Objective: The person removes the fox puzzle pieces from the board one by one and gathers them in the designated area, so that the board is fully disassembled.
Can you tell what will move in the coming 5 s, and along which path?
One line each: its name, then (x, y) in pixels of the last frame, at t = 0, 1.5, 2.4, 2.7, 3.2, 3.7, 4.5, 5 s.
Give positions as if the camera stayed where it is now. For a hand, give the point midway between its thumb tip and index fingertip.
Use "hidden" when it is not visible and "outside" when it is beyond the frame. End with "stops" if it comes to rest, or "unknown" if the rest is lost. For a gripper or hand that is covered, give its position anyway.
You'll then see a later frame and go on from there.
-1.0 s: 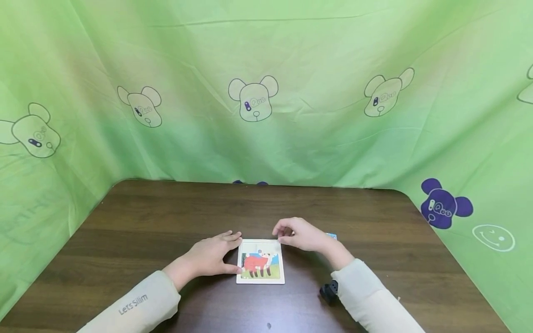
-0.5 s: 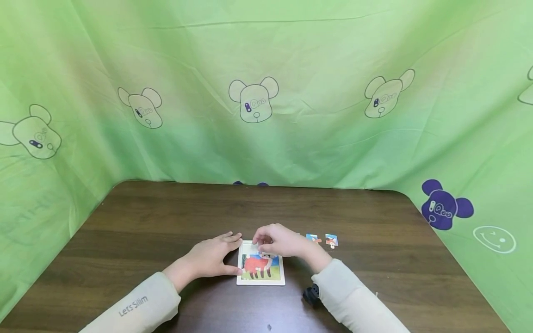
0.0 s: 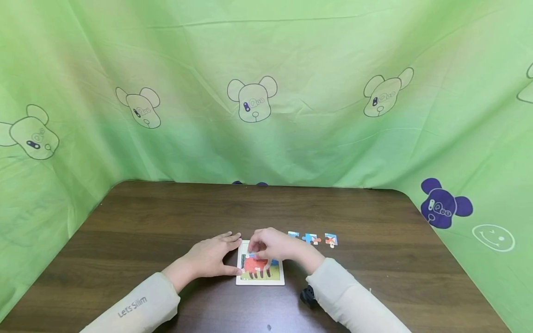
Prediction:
red puzzle piece with dark green edge: (248, 261) (250, 261) (254, 260) (259, 258) (271, 254) (286, 252) (295, 254) (296, 257)
right hand: (267, 256) (266, 256) (270, 254) (275, 253) (287, 249) (303, 247) (312, 250) (312, 247)

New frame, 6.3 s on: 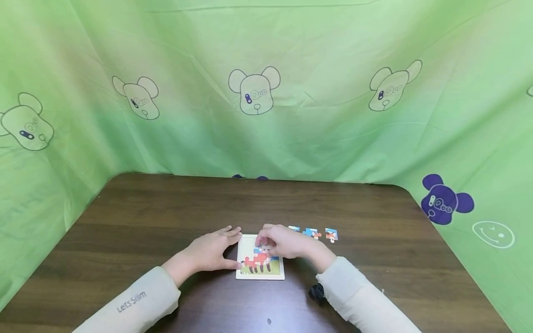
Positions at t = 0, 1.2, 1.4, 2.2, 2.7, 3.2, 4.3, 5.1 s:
red and blue fox body puzzle piece: (261, 255) (261, 254) (260, 254) (263, 252) (271, 252) (287, 251) (315, 253) (317, 255)
right hand: (277, 250) (276, 248) (275, 248) (278, 245) (287, 245) (300, 244) (327, 244) (330, 241)

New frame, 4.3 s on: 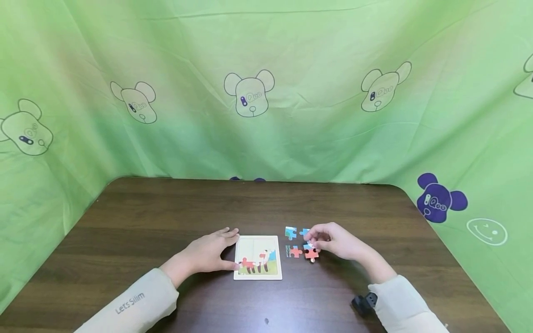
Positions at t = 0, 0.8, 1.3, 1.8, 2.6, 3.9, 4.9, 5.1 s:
white and blue fox face puzzle piece: (270, 256) (270, 256) (270, 256) (270, 256) (269, 256) (268, 255) (281, 249) (288, 249)
right hand: (323, 243) (326, 240) (302, 242) (280, 249) (281, 254) (282, 250) (294, 247) (299, 247)

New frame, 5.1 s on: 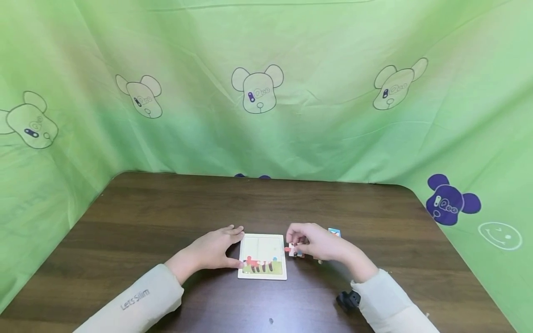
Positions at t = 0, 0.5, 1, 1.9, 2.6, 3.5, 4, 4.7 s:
white and blue fox face puzzle piece: (294, 250) (309, 248) (327, 250) (342, 255) stops
right hand: (305, 247) (321, 246) (337, 247) (353, 251) (348, 248) (297, 248) (275, 253) (269, 262)

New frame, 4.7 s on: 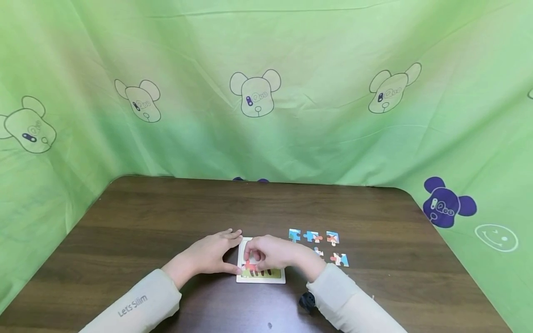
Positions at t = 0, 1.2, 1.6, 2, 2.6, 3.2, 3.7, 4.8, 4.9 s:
green and red corner puzzle piece: (248, 270) (247, 268) (247, 267) (245, 268) (254, 270) (272, 269) (289, 270) (300, 276) (300, 278)
right hand: (267, 265) (265, 263) (265, 262) (265, 262) (271, 264) (288, 264) (306, 265) (317, 265) (316, 264)

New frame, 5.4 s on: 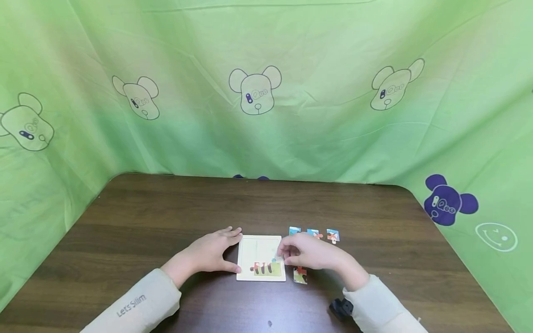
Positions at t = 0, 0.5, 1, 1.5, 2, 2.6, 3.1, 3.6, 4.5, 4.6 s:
green fox legs puzzle piece: (261, 269) (261, 269) (260, 269) (260, 269) (260, 269) (260, 269) (263, 269) (272, 269) (295, 265) (299, 266)
right hand: (297, 260) (279, 264) (282, 268) (281, 266) (280, 265) (279, 264) (281, 263) (289, 265) (314, 260) (317, 260)

